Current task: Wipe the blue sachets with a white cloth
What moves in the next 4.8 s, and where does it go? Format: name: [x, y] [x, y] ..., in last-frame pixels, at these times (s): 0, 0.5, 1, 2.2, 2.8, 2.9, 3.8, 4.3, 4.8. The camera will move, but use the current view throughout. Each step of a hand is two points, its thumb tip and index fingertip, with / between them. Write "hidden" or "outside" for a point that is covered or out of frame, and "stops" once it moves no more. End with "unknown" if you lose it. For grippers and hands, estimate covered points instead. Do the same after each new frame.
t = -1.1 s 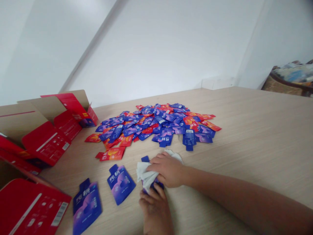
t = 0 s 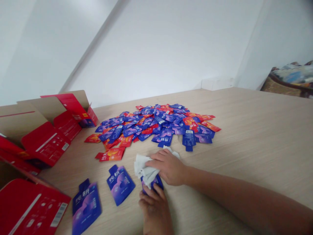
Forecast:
white cloth: [146, 168] [148, 170] [146, 169] [151, 164] [146, 178] [148, 170] [149, 165] [144, 184] [149, 162]
blue sachet: [153, 182] [153, 182] [152, 183] [150, 179] [145, 162] [153, 181] [151, 180] [145, 165] [150, 179]
right hand: [157, 174]/[146, 167] [157, 175]/[148, 170] [157, 176]/[146, 169] [158, 170]/[150, 164] [155, 181]/[146, 175] [156, 175]/[148, 169] [158, 170]/[149, 164] [154, 186]/[145, 180] [157, 168]/[149, 162]

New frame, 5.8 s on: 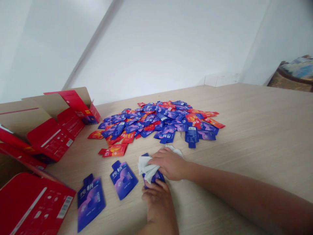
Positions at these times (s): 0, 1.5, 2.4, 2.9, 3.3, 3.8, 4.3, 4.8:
white cloth: [149, 166] [149, 166] [147, 162] [148, 163] [146, 171] [145, 173] [145, 167] [147, 166]

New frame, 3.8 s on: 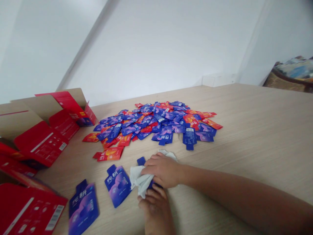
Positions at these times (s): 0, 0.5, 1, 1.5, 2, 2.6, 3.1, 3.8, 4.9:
white cloth: [141, 179] [141, 173] [143, 172] [144, 168] [140, 184] [140, 182] [143, 166] [142, 170] [144, 171]
blue sachet: [150, 183] [152, 181] [151, 181] [150, 180] [141, 165] [142, 163] [150, 179] [152, 181] [152, 180]
right hand: [151, 179]/[142, 174] [151, 177]/[142, 171] [152, 175]/[143, 169] [153, 171]/[145, 167] [152, 184]/[142, 179] [152, 183]/[142, 178] [153, 170]/[143, 166] [153, 174]/[143, 169] [153, 173]/[145, 168]

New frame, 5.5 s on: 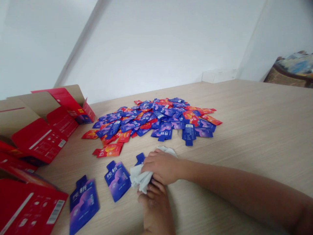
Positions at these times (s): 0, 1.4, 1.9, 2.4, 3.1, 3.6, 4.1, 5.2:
white cloth: [141, 176] [141, 179] [141, 167] [144, 162] [145, 158] [141, 172] [140, 161] [145, 154]
blue sachet: [141, 160] [141, 161] [151, 176] [149, 174] [147, 173] [140, 157] [149, 169] [142, 166]
left hand: [153, 193]/[150, 184] [152, 193]/[151, 187] [153, 193]/[150, 183] [152, 193]/[150, 183] [152, 194]/[150, 183] [151, 189]/[149, 181] [147, 183]/[146, 177] [147, 182]/[145, 174]
right hand: [151, 177]/[144, 174] [152, 180]/[143, 178] [153, 171]/[143, 166] [153, 164]/[144, 161] [154, 161]/[147, 157] [151, 175]/[143, 170] [151, 165]/[142, 160] [154, 156]/[146, 153]

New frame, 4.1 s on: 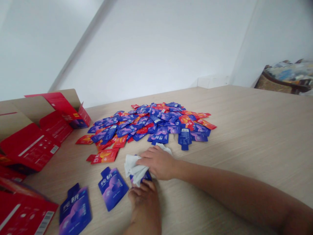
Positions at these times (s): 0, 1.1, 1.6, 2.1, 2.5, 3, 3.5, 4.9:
white cloth: [136, 167] [141, 160] [136, 173] [133, 177] [141, 159] [138, 168] [133, 178] [131, 181]
blue sachet: [145, 176] [138, 172] [134, 159] [133, 159] [138, 172] [143, 175] [134, 162] [134, 163]
right hand: [147, 171]/[138, 166] [150, 161]/[142, 159] [146, 174]/[138, 171] [145, 178]/[135, 173] [150, 163]/[141, 158] [148, 171]/[139, 167] [144, 179]/[136, 173] [143, 180]/[133, 176]

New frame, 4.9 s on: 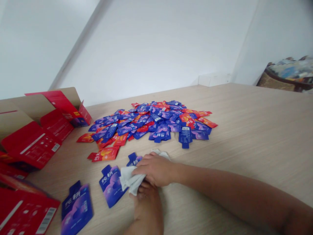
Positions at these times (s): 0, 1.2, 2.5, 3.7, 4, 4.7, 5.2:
white cloth: [132, 179] [136, 157] [130, 168] [131, 159] [133, 159] [132, 159] [129, 168]
blue sachet: [134, 161] [141, 165] [131, 153] [139, 166] [140, 166] [139, 166] [130, 154]
left hand: [142, 188]/[141, 185] [140, 177]/[140, 170] [141, 180]/[140, 172] [140, 178]/[138, 171] [140, 177]/[138, 170] [139, 178]/[138, 171] [140, 179]/[136, 176]
right hand: [144, 178]/[133, 173] [145, 158]/[137, 156] [140, 168]/[132, 166] [142, 161]/[134, 158] [143, 160]/[136, 159] [142, 160]/[135, 158] [139, 169]/[130, 168]

